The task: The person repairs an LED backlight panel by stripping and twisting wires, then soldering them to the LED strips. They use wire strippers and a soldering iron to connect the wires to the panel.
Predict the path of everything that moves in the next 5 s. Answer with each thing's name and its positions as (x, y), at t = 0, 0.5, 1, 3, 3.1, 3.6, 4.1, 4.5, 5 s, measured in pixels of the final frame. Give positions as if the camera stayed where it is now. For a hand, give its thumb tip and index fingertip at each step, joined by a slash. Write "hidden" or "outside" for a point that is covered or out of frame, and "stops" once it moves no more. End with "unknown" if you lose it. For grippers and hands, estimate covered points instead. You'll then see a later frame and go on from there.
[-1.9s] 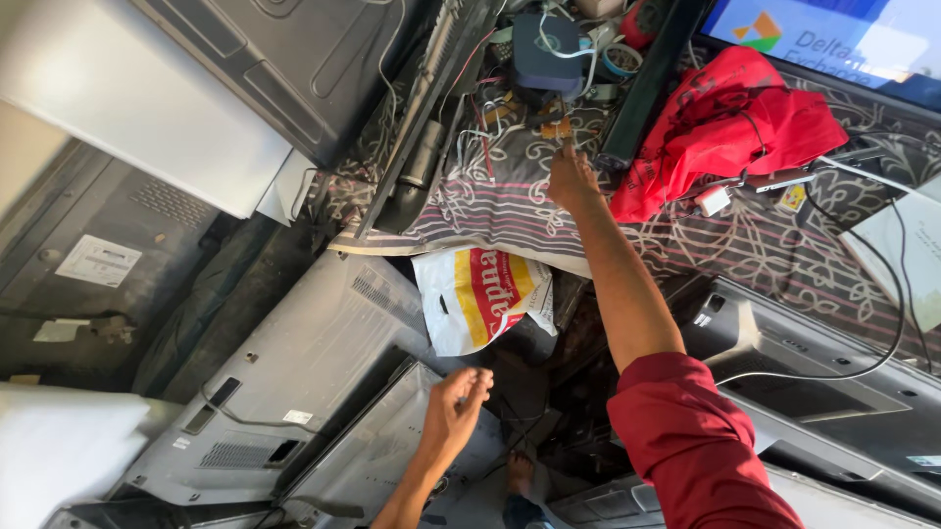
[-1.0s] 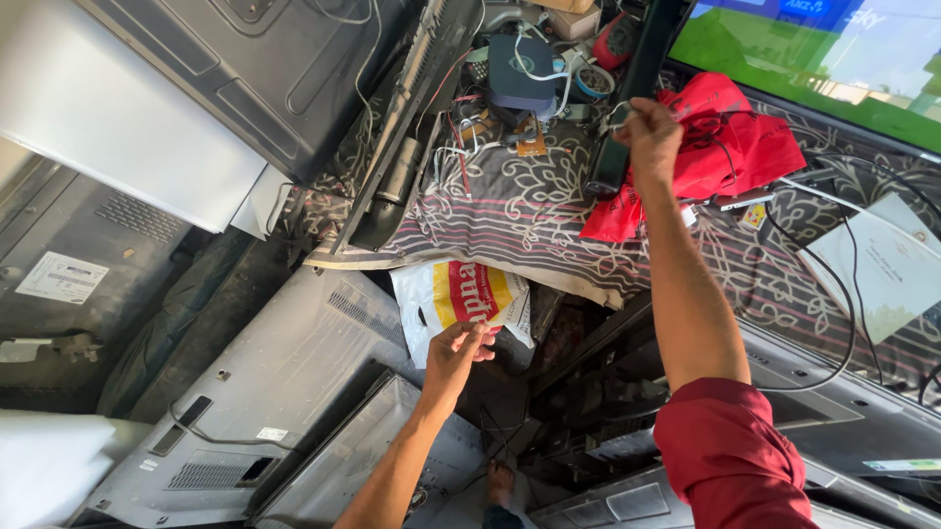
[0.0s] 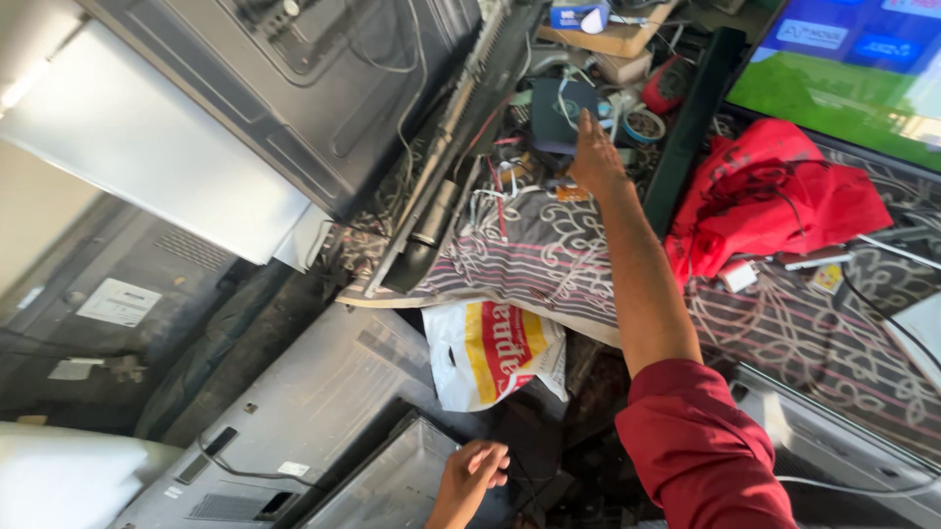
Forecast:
white flat cable: (569, 106) (575, 162) (697, 118) outside (920, 260) (772, 473) outside outside outside
thin pale wire: (591, 249) (574, 266) stops
left hand: (496, 450)/(503, 450) (493, 458)/(500, 459) (524, 386)/(533, 390) (703, 319)/(657, 224) (741, 347)/(701, 239) (626, 441)/(655, 438) (522, 428)/(558, 408) (492, 393)/(518, 371) (507, 305)/(530, 301)
right hand: (570, 159)/(583, 106) (589, 179)/(586, 173) (722, 74)/(719, 76) outside outside outside (674, 425)/(659, 432) (629, 398)/(613, 394) (620, 260)/(622, 260)

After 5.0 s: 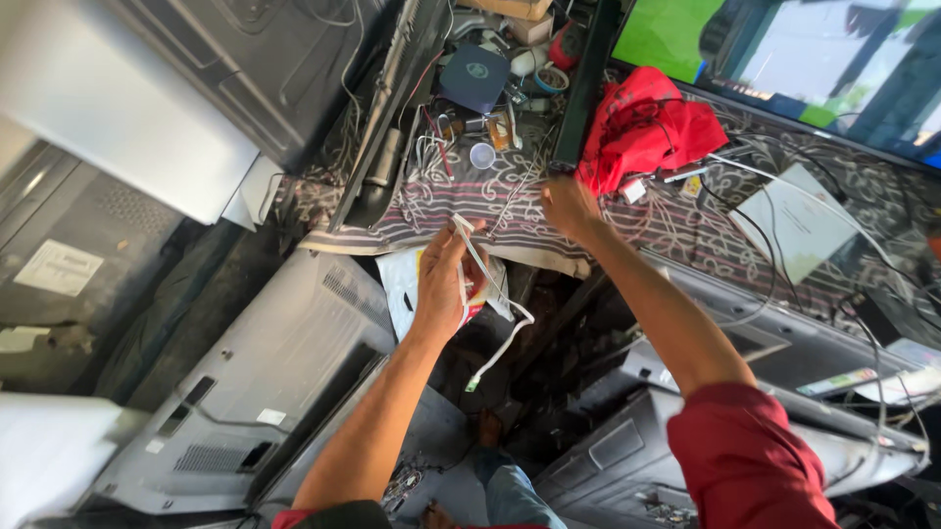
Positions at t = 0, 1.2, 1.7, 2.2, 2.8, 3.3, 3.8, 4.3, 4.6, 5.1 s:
white flat cable: (491, 287) (447, 289) (438, 302) (449, 298) (463, 296) (469, 299) (470, 258) (423, 191) (415, 194) (414, 202)
short red and white wire: hidden hidden hidden (541, 78) (549, 76) (527, 88) stops
left hand: (464, 230)/(482, 226) (433, 243)/(453, 246) (430, 263)/(449, 264) (438, 254)/(458, 257) (458, 238)/(472, 239) (465, 228)/(478, 228) (482, 206)/(484, 201) (443, 189)/(446, 184) (436, 201)/(440, 198) (437, 215)/(444, 208)
right hand: (544, 199)/(546, 200) (535, 124)/(538, 105) (537, 127)/(541, 107) (523, 125)/(526, 121) (551, 57)/(548, 64) (543, 93)/(542, 83) (497, 181)/(491, 186) (524, 175)/(523, 169) (524, 180)/(526, 175) (536, 56)/(535, 42)

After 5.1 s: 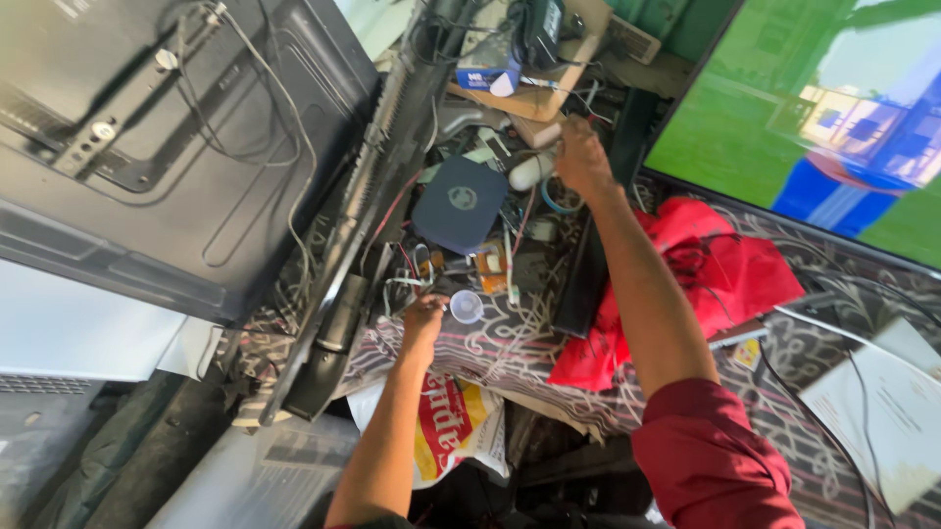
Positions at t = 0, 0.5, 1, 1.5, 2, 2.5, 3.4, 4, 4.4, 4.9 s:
white flat cable: (416, 288) (416, 296) (423, 287) (416, 338) (518, 194) (538, 172) stops
small white strip with blue mark: (540, 82) (538, 85) (555, 111) (619, 201) (659, 271) (588, 326) (543, 341) (505, 277) (487, 247) hidden
long thin red wire with connectors: hidden hidden hidden hidden hidden (603, 272) (559, 297) (593, 307) (616, 314) (647, 323)
left hand: (441, 306)/(448, 298) (446, 311)/(452, 311) (444, 301)/(452, 298) (460, 282)/(461, 287) (569, 74)/(526, 5) (571, 278)/(580, 271) (530, 292)/(539, 311) (478, 295)/(487, 313) (505, 219)/(498, 230) (614, 343)/(621, 342)
right hand: (557, 139)/(557, 123) (548, 107)/(541, 93) (585, 107)/(582, 102) (654, 185)/(648, 177) (685, 238)/(677, 228) (604, 278)/(609, 261) (583, 285)/(577, 284) (847, 227)/(829, 238) (820, 258)/(814, 258) (681, 309)/(676, 307)

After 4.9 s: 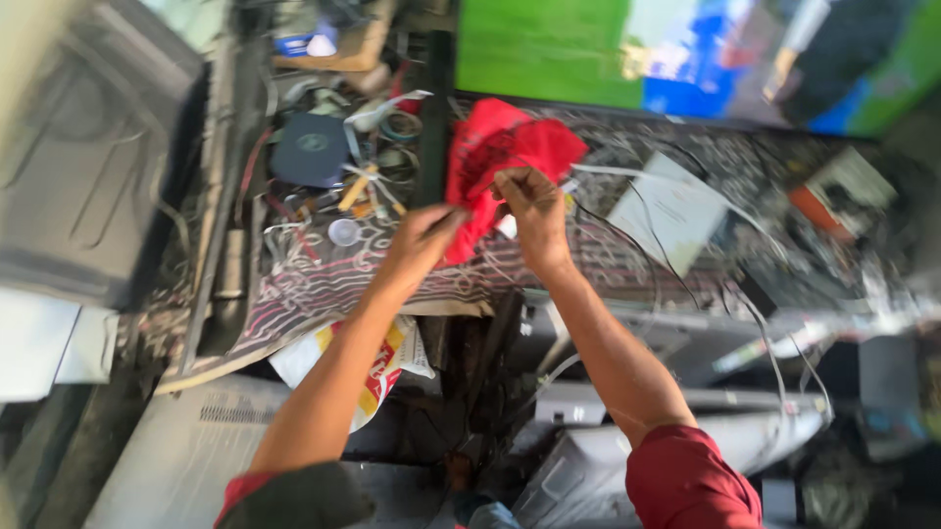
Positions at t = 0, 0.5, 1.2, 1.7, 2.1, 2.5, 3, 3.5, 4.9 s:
long thin red wire with connectors: (482, 198) (632, 364) outside outside outside outside outside outside outside
left hand: (462, 219)/(470, 220) (548, 343)/(548, 350) outside outside outside outside outside outside outside
right hand: (501, 180)/(499, 180) (728, 385)/(723, 382) outside outside outside outside outside outside outside

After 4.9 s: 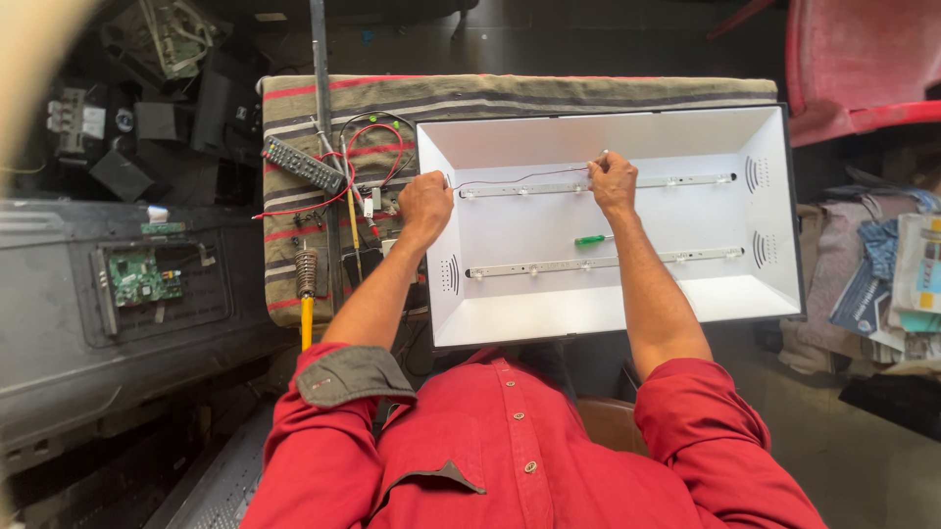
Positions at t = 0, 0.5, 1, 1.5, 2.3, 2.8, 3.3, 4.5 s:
long thin red wire with connectors: (522, 178) (522, 212) (508, 222) (528, 268) (540, 179) (558, 188) (563, 199) (506, 299)
left hand: (454, 184)/(446, 185) (462, 251)/(454, 255) (466, 266)/(466, 268) (498, 250)/(503, 240) (512, 172)/(519, 169) (518, 188)/(523, 183) (495, 210)/(496, 201) (506, 309)/(507, 300)
right hand: (584, 154)/(588, 161) (573, 159)/(579, 158) (578, 174)/(572, 168) (519, 242)/(516, 238) (558, 177)/(552, 182) (584, 171)/(584, 207) (619, 186)/(617, 210) (513, 300)/(512, 296)

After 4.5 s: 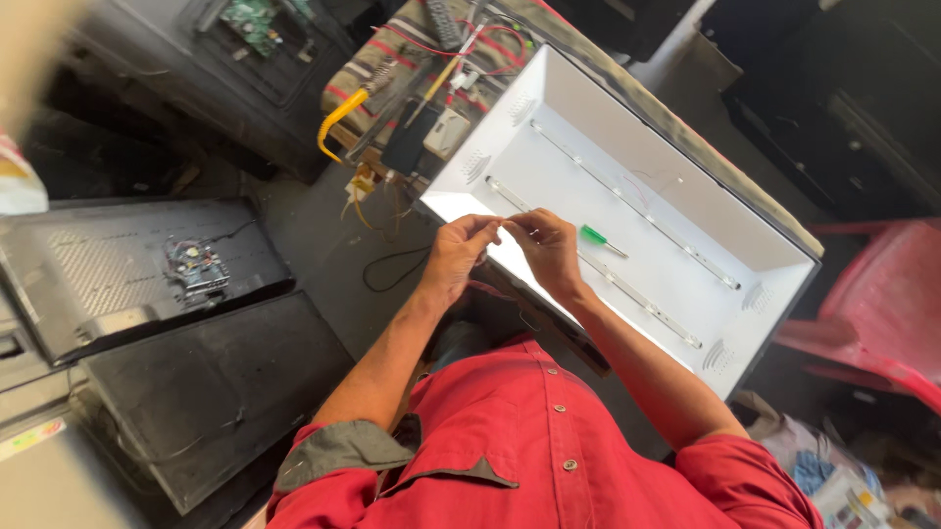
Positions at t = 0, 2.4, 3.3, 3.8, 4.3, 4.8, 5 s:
long thin red wire with connectors: (503, 222) (560, 191) (551, 200) (574, 220) (631, 260) (635, 276) (624, 281)
green-handled wire strippers: hidden hidden hidden (534, 327) (683, 272) (686, 267) (715, 266)
wooden drawer: (537, 316) (547, 333) (550, 340) stops
left hand: (497, 226)/(503, 224) (638, 161)/(629, 163) (609, 168)/(607, 168) (636, 196)/(636, 195) (702, 208)/(708, 211) (718, 227)/(719, 226) (722, 237)/(722, 237)
right hand: (507, 226)/(509, 224) (519, 311)/(531, 275) (527, 305)/(531, 286) (533, 348)/(531, 334) (676, 302)/(694, 284) (657, 282)/(711, 246) (673, 281)/(719, 245)

